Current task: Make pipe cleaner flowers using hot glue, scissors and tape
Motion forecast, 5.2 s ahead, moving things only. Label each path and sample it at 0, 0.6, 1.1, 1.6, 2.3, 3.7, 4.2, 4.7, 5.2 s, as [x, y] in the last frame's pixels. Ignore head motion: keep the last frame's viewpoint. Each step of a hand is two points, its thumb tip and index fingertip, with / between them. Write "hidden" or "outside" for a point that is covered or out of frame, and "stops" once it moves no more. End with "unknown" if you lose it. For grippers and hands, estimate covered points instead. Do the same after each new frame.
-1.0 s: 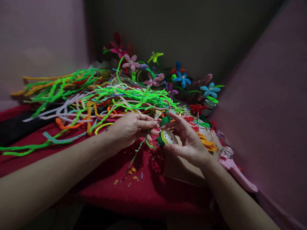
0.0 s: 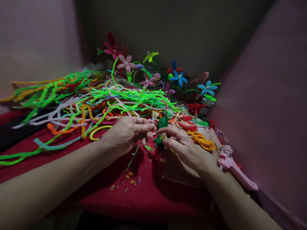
green wire stem with white stamens: [141, 143] [144, 146] [147, 150] [147, 152] [158, 140] [154, 140] [154, 143] [152, 148] [151, 148]
yellow tape roll with white core: [166, 141] hidden hidden [167, 147] [172, 146] hidden hidden [170, 147] [172, 148]
left hand: [156, 128]/[155, 131] [161, 129]/[157, 132] [164, 136]/[162, 139] [164, 139]/[163, 143] [163, 141]/[167, 133] [163, 130]/[162, 132] [165, 134]/[164, 136] [165, 140]/[165, 145] [165, 139]/[161, 149]
right hand: [165, 141]/[155, 133] [167, 132]/[163, 136] [163, 131]/[165, 140] [161, 135]/[159, 132] [165, 132]/[167, 134] [166, 133]/[161, 139] [167, 132]/[168, 135] [165, 136]/[163, 134] [165, 138]/[166, 140]

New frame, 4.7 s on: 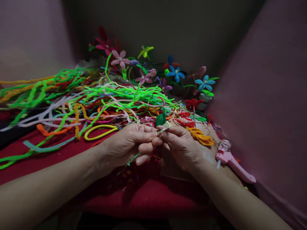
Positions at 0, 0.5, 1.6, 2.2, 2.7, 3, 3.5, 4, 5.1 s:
left hand: [161, 137]/[161, 143] [161, 136]/[157, 147] [162, 136]/[162, 150] [166, 142]/[164, 151] [164, 136]/[160, 146] [164, 135]/[162, 146] [163, 136]/[158, 147] [165, 136]/[164, 147] [163, 138]/[160, 150]
right hand: [161, 133]/[159, 132] [161, 135]/[163, 137] [164, 132]/[164, 133] [163, 134]/[161, 131] [164, 130]/[163, 129] [165, 131]/[162, 128] [164, 130]/[163, 130] [164, 132]/[160, 128] [163, 131]/[161, 128]

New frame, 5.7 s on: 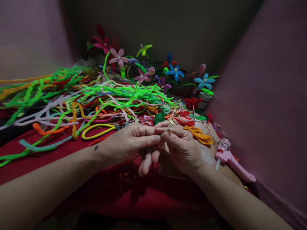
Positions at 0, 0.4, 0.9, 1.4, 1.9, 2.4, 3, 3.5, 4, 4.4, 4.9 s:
green wire stem with white stamens: [148, 148] [146, 142] [149, 141] [145, 148] [149, 140] [146, 148] [147, 143] [151, 140] [145, 145] [140, 145] [137, 142]
left hand: [164, 141]/[161, 155] [159, 133]/[154, 143] [159, 137]/[156, 141] [162, 136]/[162, 143] [159, 135]/[156, 143] [160, 140]/[160, 146] [158, 134]/[156, 144] [159, 143]/[160, 142] [157, 135]/[158, 143] [154, 130]/[155, 138] [151, 128]/[152, 136]
right hand: [163, 133]/[161, 130] [160, 133]/[156, 130] [160, 132]/[159, 129] [160, 132]/[159, 128] [159, 134]/[156, 130] [161, 137]/[159, 131] [159, 134]/[155, 131] [159, 133]/[154, 129] [160, 133]/[156, 131] [162, 134]/[160, 132] [159, 130]/[156, 128]

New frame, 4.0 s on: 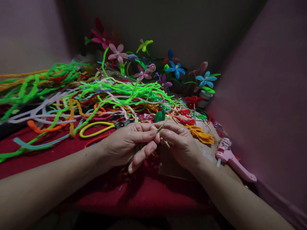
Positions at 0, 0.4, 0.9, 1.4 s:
green wire stem with white stamens: [145, 144] [140, 144] [137, 141] [145, 147]
left hand: [158, 134]/[159, 142] [154, 129]/[156, 138] [152, 127]/[153, 135] [158, 135]/[159, 145]

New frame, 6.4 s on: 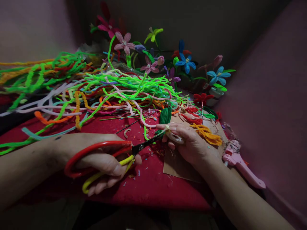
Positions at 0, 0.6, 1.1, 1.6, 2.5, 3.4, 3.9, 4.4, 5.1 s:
green wire stem with white stamens: [166, 130] [163, 141] [162, 143] [161, 139] [161, 125] [163, 130] [165, 130] hidden hidden
yellow tape roll with white core: [175, 137] [177, 139] [179, 137] [180, 137] [187, 130] [180, 140] [181, 149] [183, 162] [179, 146]
scissors with red and yellow handles: [118, 157] [115, 165] [108, 143] [103, 129] [94, 125] stops
left hand: [125, 173]/[135, 174] [122, 189]/[113, 202] unknown
right hand: [170, 130]/[161, 128] [177, 130]/[170, 133] [178, 128]/[170, 131] [179, 126]/[171, 130] [192, 118]/[183, 120] [174, 132]/[168, 131] [170, 133]/[166, 128] [170, 163]/[172, 154] [174, 149]/[172, 144]

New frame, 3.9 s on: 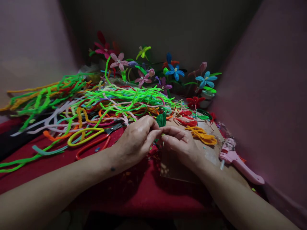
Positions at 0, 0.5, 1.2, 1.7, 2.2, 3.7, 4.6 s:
green wire stem with white stamens: [156, 135] hidden hidden [157, 145] [154, 132] [140, 127] [141, 133]
yellow tape roll with white core: [172, 151] [171, 162] [175, 149] [179, 148] [183, 148] stops
left hand: [158, 131]/[159, 135] [164, 164]/[170, 161] [134, 142]/[131, 148] [160, 153]/[156, 156] [167, 124]/[162, 128] [151, 116]/[152, 119] [153, 118]/[154, 123]
right hand: [161, 137]/[158, 133] [160, 164]/[156, 154] [170, 153]/[168, 148] [162, 136]/[166, 143] [184, 118]/[180, 111] [211, 110]/[207, 113] [215, 111]/[217, 111]

